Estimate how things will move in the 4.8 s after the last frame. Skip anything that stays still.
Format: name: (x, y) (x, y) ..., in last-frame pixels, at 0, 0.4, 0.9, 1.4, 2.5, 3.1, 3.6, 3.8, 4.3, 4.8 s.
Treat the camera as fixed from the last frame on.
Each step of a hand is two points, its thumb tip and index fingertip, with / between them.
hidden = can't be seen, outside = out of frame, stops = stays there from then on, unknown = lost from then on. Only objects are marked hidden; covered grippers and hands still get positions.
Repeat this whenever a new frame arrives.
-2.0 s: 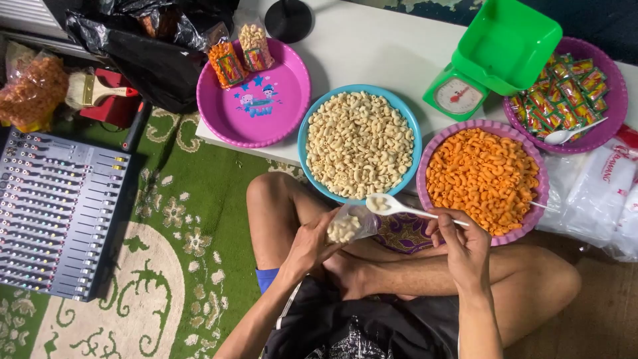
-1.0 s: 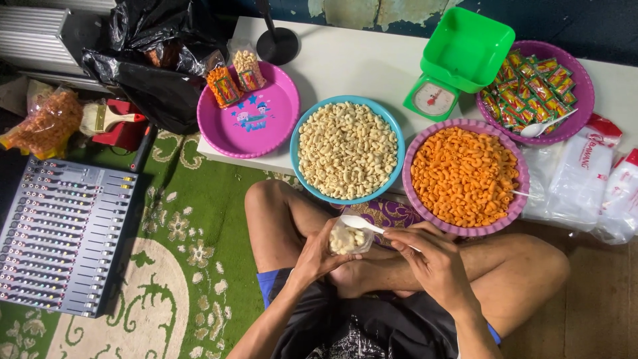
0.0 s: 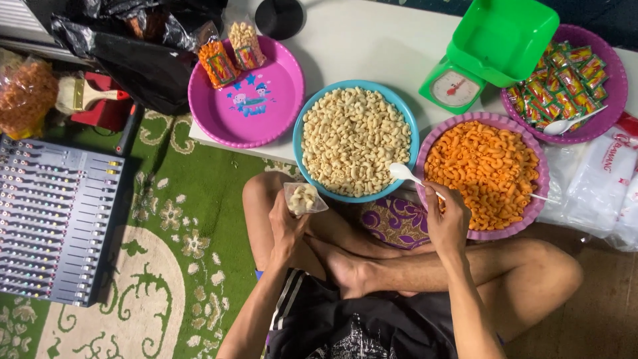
white plastic spoon: (410, 177) (398, 177) (396, 179) (391, 195) (369, 247) (405, 184) (389, 172) (387, 170) (401, 153) (384, 153)
small clear plastic bag of pale macaroni snacks: (303, 199) (306, 200) (305, 200) (322, 214) (343, 234) (307, 206) (292, 188) stops
left hand: (313, 204)/(297, 188) (316, 203)/(300, 189) (315, 204)/(298, 190) (334, 227)/(316, 197) (355, 262)/(340, 228) (325, 227)/(306, 201) (306, 197)/(286, 179) stops
right hand: (429, 190)/(423, 185) (418, 185)/(410, 182) (427, 189)/(419, 185) (432, 203)/(422, 199) (404, 271)/(387, 253) (441, 189)/(431, 187) (410, 180)/(410, 178) (416, 172)/(409, 170) (420, 162)/(417, 160) (405, 158)/(398, 157)

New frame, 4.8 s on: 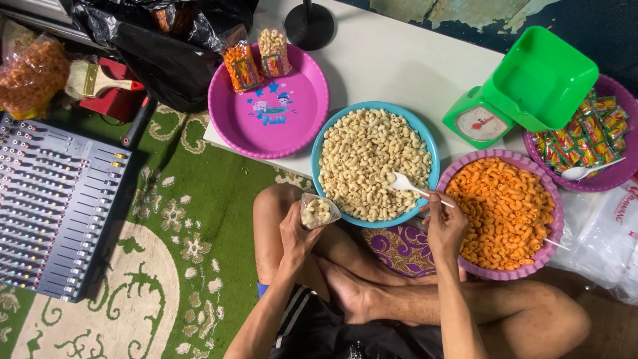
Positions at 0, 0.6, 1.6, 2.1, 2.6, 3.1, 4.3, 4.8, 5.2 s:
white plastic spoon: (413, 187) (409, 188) (414, 191) (405, 190) (414, 196) (415, 241) (447, 252) (431, 208) (415, 200)
small clear plastic bag of pale macaroni snacks: (317, 211) (316, 211) (317, 211) (314, 212) (314, 213) (357, 250) (341, 236) (317, 211) (318, 212)
left hand: (330, 222)/(312, 202) (327, 222)/(310, 202) (328, 222)/(310, 204) (326, 222)/(309, 205) (328, 225)/(310, 204) (369, 278)/(356, 248) (356, 258)/(341, 227) (334, 217)/(312, 204) (337, 217)/(315, 207)
right hand: (435, 196)/(427, 193) (432, 197)/(425, 195) (440, 198)/(433, 194) (427, 194)/(419, 192) (444, 205)/(436, 201) (458, 251)/(450, 244) (500, 275)/(487, 268) (454, 220)/(448, 215) (434, 209)/(428, 206)

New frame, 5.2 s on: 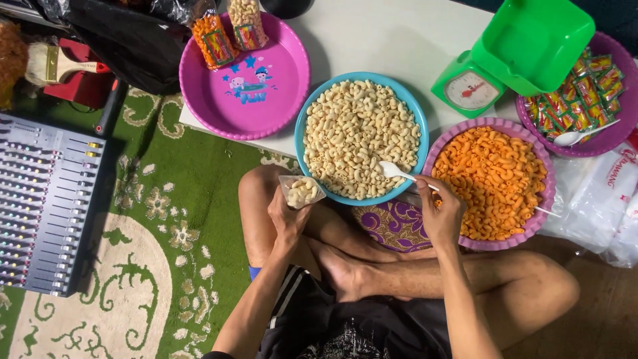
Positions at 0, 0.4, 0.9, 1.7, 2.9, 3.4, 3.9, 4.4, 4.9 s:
white plastic spoon: (402, 174) (402, 173) (405, 179) (398, 170) (403, 162) (401, 166) (399, 187) (377, 235) (377, 237)
small clear plastic bag of pale macaroni snacks: (301, 191) (302, 194) (313, 197) (303, 196) (302, 194) (303, 194) (319, 205) (350, 235) (345, 233)
left hand: (321, 195)/(298, 187) (321, 196)/(299, 189) (328, 209)/(307, 189) (321, 200)/(300, 189) (322, 202)/(299, 188) (321, 202)/(299, 186) (335, 226)/(316, 191) (363, 265)/(352, 219) (360, 260)/(347, 215)
right hand: (421, 182)/(415, 179) (428, 181)/(421, 178) (442, 187)/(436, 184) (420, 173)/(412, 172) (428, 171)/(423, 169) (429, 172)/(423, 170) (441, 194)/(434, 189) (405, 266)/(401, 251) (407, 260)/(405, 249)

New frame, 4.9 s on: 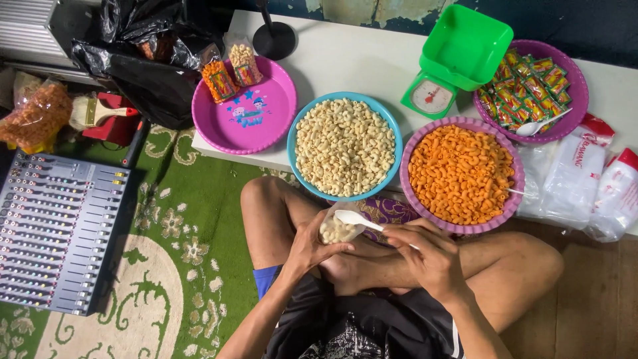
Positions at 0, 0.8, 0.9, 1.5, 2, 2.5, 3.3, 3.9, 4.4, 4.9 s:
white plastic spoon: (363, 221) (401, 174) (402, 171) (393, 180) (389, 177) (384, 192) (357, 209) (408, 178) (411, 168) (405, 172)
small clear plastic bag of pale macaroni snacks: (338, 227) (294, 199) (295, 200) (297, 200) (298, 200) (328, 210) (335, 221) (291, 203) (286, 199) (286, 198)
left hand: (352, 251)/(339, 212) (317, 205)/(288, 188) (317, 207)/(290, 190) (315, 205)/(291, 191) (316, 207)/(292, 190) (346, 232)/(328, 197) (350, 244)/(337, 208) (313, 210)/(288, 191) (312, 201)/(282, 190) (314, 198)/(283, 189)
right hand: (391, 241)/(387, 229) (415, 182)/(413, 180) (419, 181)/(415, 179) (417, 187)/(410, 186) (415, 183)/(409, 180) (421, 194)/(412, 193) (384, 228)/(379, 214) (429, 188)/(425, 186) (423, 182)/(420, 178) (422, 178)/(416, 176)

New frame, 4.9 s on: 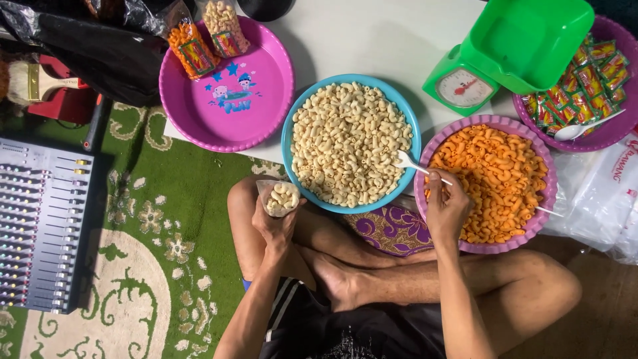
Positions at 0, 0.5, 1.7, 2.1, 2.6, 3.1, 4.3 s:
white plastic spoon: (417, 167) (410, 166) (368, 261) (367, 251) (420, 177) (405, 174) (400, 180)
small clear plastic bag of pale macaroni snacks: (279, 197) (280, 196) (335, 240) (328, 237) (274, 202) stops
left hand: (311, 197)/(275, 186) (310, 197)/(275, 185) (349, 271)/(336, 227) (342, 266)/(329, 222) (300, 208)/(269, 189) (303, 200)/(267, 185) (306, 201)/(272, 185)
right hand: (436, 175)/(429, 172) (441, 178)/(434, 174) (406, 272)/(391, 269) (406, 265)/(392, 261) (445, 189)/(437, 184) (428, 182)/(422, 179) (431, 188)/(424, 183)

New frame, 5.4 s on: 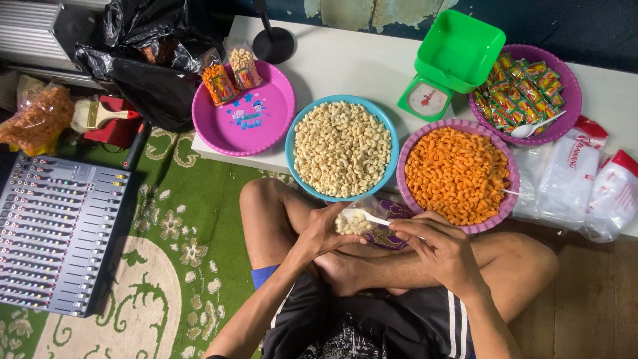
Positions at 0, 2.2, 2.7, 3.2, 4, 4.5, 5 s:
white plastic spoon: (370, 217) (393, 181) (394, 176) (392, 176) (383, 165) (378, 161) (382, 169)
small clear plastic bag of pale macaroni snacks: (354, 221) (273, 195) (276, 190) (276, 190) (276, 190) (276, 189) (275, 194)
left hand: (364, 245)/(355, 211) (277, 205)/(262, 195) (295, 197)/(264, 192) (295, 196)/(265, 190) (295, 196)/(266, 189) (296, 195)/(265, 186) (272, 205)/(283, 188)
right hand: (401, 230)/(388, 228) (415, 184)/(409, 181) (420, 182)/(412, 180) (415, 182)/(408, 180) (404, 170)/(397, 169) (395, 170)/(389, 167) (402, 175)/(396, 175)

